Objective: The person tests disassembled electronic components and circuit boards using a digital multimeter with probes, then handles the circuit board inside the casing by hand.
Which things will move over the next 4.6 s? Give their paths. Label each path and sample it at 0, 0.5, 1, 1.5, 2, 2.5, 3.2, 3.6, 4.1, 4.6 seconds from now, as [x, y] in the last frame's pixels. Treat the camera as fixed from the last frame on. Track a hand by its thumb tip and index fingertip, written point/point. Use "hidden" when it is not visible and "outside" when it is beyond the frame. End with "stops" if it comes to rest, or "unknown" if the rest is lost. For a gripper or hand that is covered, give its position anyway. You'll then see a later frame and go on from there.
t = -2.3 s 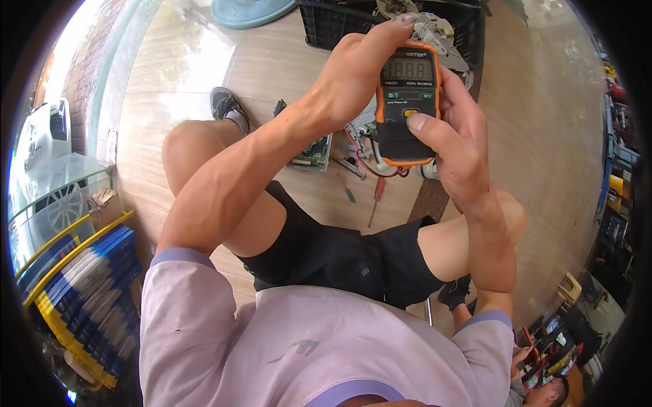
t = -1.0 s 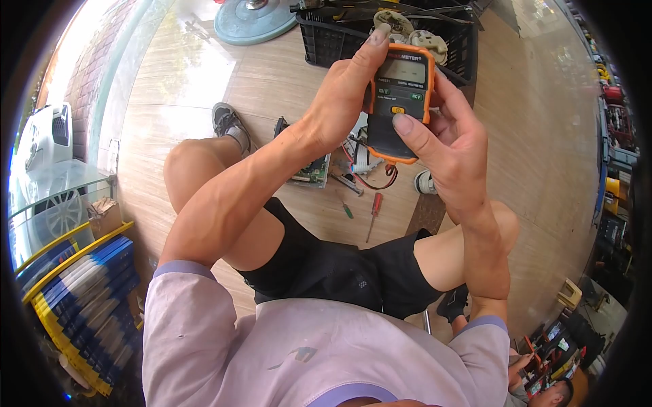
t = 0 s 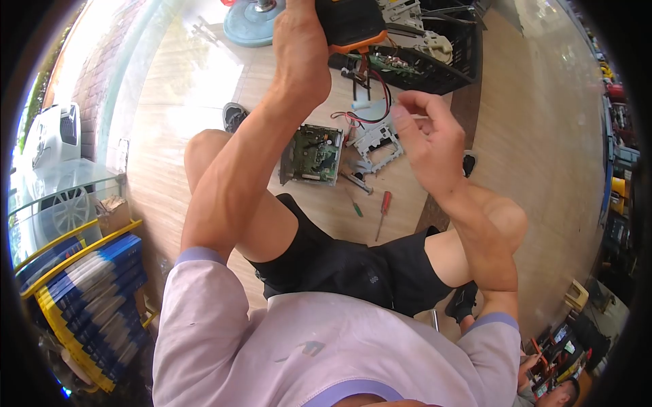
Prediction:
orange and black digital multimeter: [348, 16] [333, 4] outside outside [171, 3] [106, 57] [173, 30] [341, 43] [398, 51] [399, 61]
silver metal disc drive mechanism: [403, 22] [411, 10] outside outside outside [143, 10] outside [428, 40] [469, 50] [464, 35]
green circuit board with ribbon cable: [392, 63] [384, 79] [365, 60] [347, 44] [277, 8] [184, 18] [275, 62] [406, 126] [455, 111] [450, 102]
black multimeter probe: hidden hidden hidden hidden hidden hidden [565, 133] [537, 110] [539, 64] [503, 89]
red multimeter probe: hidden hidden hidden hidden hidden hidden [560, 153] [531, 148] [528, 115] hidden
left hand: outside outside outside outside [135, 10]/outside [89, 63]/[103, 49] [121, 40]/[168, 2] [276, 3]/[354, 7] outside/[416, 18] [348, 8]/[414, 18]
right hand: [396, 111]/[401, 99] [332, 147]/[340, 131] [377, 152]/[362, 142] [385, 183]/[361, 132] [423, 144]/[422, 143] [519, 123]/[520, 118] [584, 117]/[561, 120] [584, 132]/[548, 108] [551, 94]/[549, 71] [494, 102]/[512, 91]

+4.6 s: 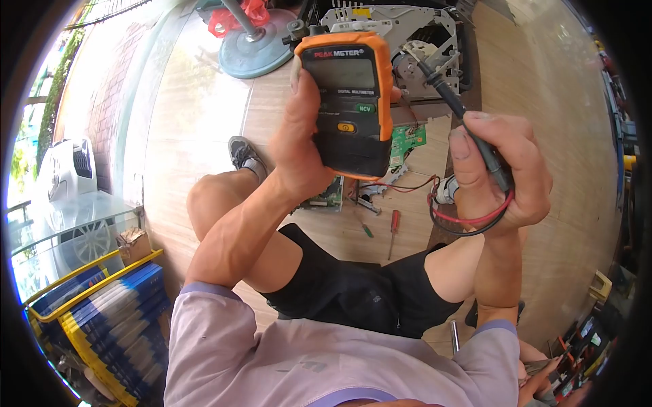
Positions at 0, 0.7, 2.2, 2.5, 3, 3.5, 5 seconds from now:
orange and black digital multimeter: [347, 108] [326, 108] [333, 127] [315, 122] [287, 96] [279, 82] [310, 89]
silver metal disc drive mechanism: [416, 59] [400, 71] [392, 61] [383, 60] [367, 61] [363, 54] [392, 67]
green circuit board with ribbon cable: [407, 140] [388, 144] [389, 151] [387, 143] [383, 132] [380, 111] [386, 130]
black multimeter probe: [464, 117] [420, 137] [412, 147] [430, 153] [458, 145] [449, 129] [424, 135]
left hand: [281, 69]/[362, 50] [260, 71]/[339, 48] [266, 114]/[338, 71] [243, 103]/[318, 59] [221, 77]/[305, 52] [223, 67]/[306, 40] [250, 61]/[323, 41]
right hand: [456, 132]/[473, 119] [419, 146]/[422, 133] [418, 163]/[420, 147] [422, 167]/[432, 148] [444, 155]/[462, 136] [439, 149]/[454, 123] [411, 140]/[418, 115]

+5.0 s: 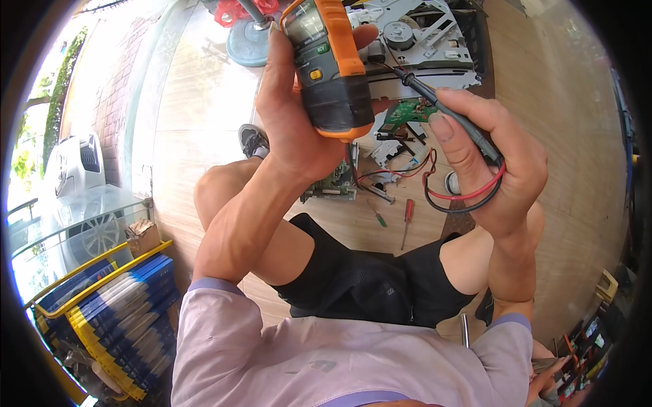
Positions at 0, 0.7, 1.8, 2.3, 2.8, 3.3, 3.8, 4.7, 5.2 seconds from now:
orange and black digital multimeter: [327, 67] [322, 66] [333, 69] [344, 72] [352, 67] [356, 68] [354, 66] [281, 39] [269, 36]
silver metal disc drive mechanism: [416, 46] [415, 47] [419, 53] [431, 61] [437, 65] [440, 62] [437, 60] [351, 21] outside
green circuit board with ribbon cable: [410, 112] [407, 112] [410, 118] [420, 121] [429, 125] [436, 124] [435, 120] [386, 61] [400, 79]
black multimeter probe: [454, 116] [451, 114] [459, 113] [472, 117] [480, 114] [483, 121] [478, 111] [379, 4] [373, 28]
left hand: [262, 37]/[341, 18] [261, 40]/[349, 27] [274, 43]/[351, 34] [287, 38]/[364, 32] [304, 38]/[376, 35] [304, 39]/[376, 28] [304, 38]/[374, 31] [242, 11]/outside [243, 22]/outside
right hand: [440, 121]/[447, 95] [436, 120]/[442, 93] [447, 115]/[447, 90] [462, 119]/[461, 92] [468, 117]/[467, 89] [467, 127]/[475, 87] [463, 136]/[481, 81] [595, 204]/[592, 167] [573, 169]/[546, 139]

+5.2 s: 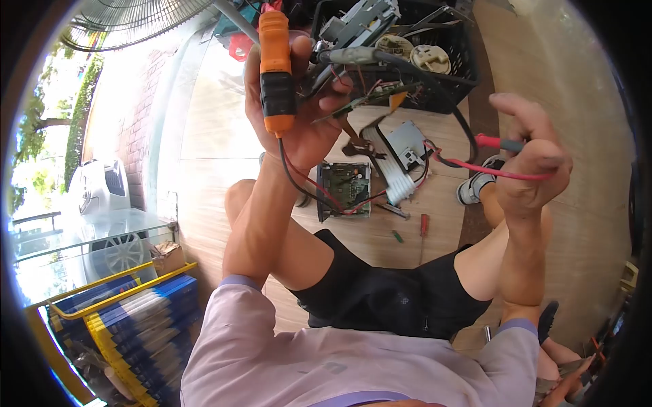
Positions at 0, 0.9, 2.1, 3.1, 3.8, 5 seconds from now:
orange and black digital multimeter: [275, 71] [244, 67] [249, 61] [262, 58] [273, 57] [271, 59]
silver metal disc drive mechanism: [351, 33] [292, 20] [289, 15] [308, 19] [322, 19] [320, 24]
green circuit board with ribbon cable: [379, 94] [344, 79] [337, 78] [358, 76] [368, 74] [362, 79]
black multimeter probe: [351, 56] [235, 46] [230, 73] [243, 62] [252, 57] [263, 55]
red multimeter probe: [501, 143] [451, 127] [432, 126] [431, 132] [437, 127] [431, 128]
left hand: [255, 61]/[293, 38] [230, 54]/[272, 17] [237, 64]/[241, 40] [248, 60]/[256, 36] [231, 90]/[277, 25] [227, 100]/[283, 30]
right hand: [526, 126]/[501, 111] [446, 151]/[443, 109] [435, 158]/[427, 114] [432, 156]/[424, 118] [438, 155]/[429, 115] [432, 148]/[426, 116]

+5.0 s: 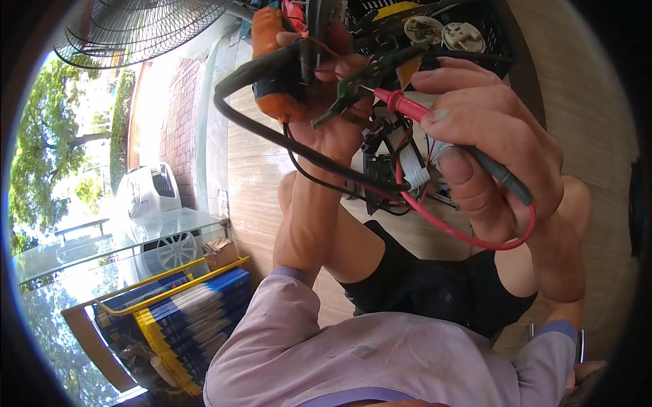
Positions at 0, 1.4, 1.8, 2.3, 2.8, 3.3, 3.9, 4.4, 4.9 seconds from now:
orange and black digital multimeter: [276, 67] [279, 64] [278, 65] [278, 64] [280, 63] [297, 58] [335, 66] stops
silver metal disc drive mechanism: [320, 20] [323, 20] [322, 23] [322, 21] [324, 23] [343, 27] [379, 46] [393, 23] [395, 23]
green circuit board with ribbon cable: [369, 77] [372, 75] [370, 78] [372, 75] [374, 78] [386, 78] [426, 116] [419, 111] [414, 104]
black multimeter probe: [267, 64] [268, 60] [269, 60] [266, 60] [269, 60] [294, 49] [366, 30] [434, 25] [428, 18]
red multimeter probe: [450, 134] [452, 137] [448, 138] [447, 136] [446, 140] [455, 146] [491, 95] [486, 97] [491, 107]
left hand: [240, 116]/[283, 34] [244, 117]/[277, 38] [247, 117]/[284, 36] [244, 113]/[282, 34] [247, 115]/[286, 34] [271, 55]/[297, 23] [314, 46]/[346, 32] [297, 54]/[322, 26] [302, 52]/[338, 30]
right hand: [453, 161]/[443, 120] [453, 159]/[442, 122] [451, 157]/[435, 123] [449, 158]/[437, 123] [447, 155]/[435, 128] [429, 125]/[420, 83] [450, 100]/[430, 76] [458, 96]/[440, 73] [460, 109]/[447, 76]

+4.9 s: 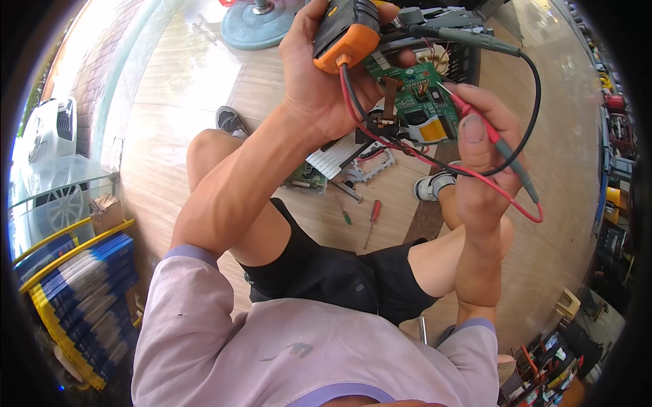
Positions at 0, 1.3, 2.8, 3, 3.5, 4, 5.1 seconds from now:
orange and black digital multimeter: [346, 26] [354, 28] [361, 17] [366, 19] [361, 36] [359, 57] [344, 76]
silver metal disc drive mechanism: [436, 22] [434, 26] [446, 19] [459, 13] [432, 16] [434, 42] [443, 58]
green circuit board with ribbon cable: [418, 100] [416, 92] [420, 88] [427, 106] hidden hidden [402, 144]
black multimeter probe: [471, 39] [470, 39] [471, 66] [468, 102] [433, 151] [413, 170] [452, 145]
red multimeter probe: [494, 137] [484, 135] [474, 155] [469, 166] [457, 195] [430, 202] [477, 235]
left hand: outside outside/[386, 10] outside outside [318, 2]/[386, 9] [313, 24]/[383, 31] [289, 32]/[371, 21]
right hand: [467, 125]/[462, 92] [447, 113]/[453, 89] [445, 124]/[450, 100] [440, 136]/[448, 107] [420, 136]/[432, 114] [405, 146]/[416, 120] [431, 143]/[465, 118]

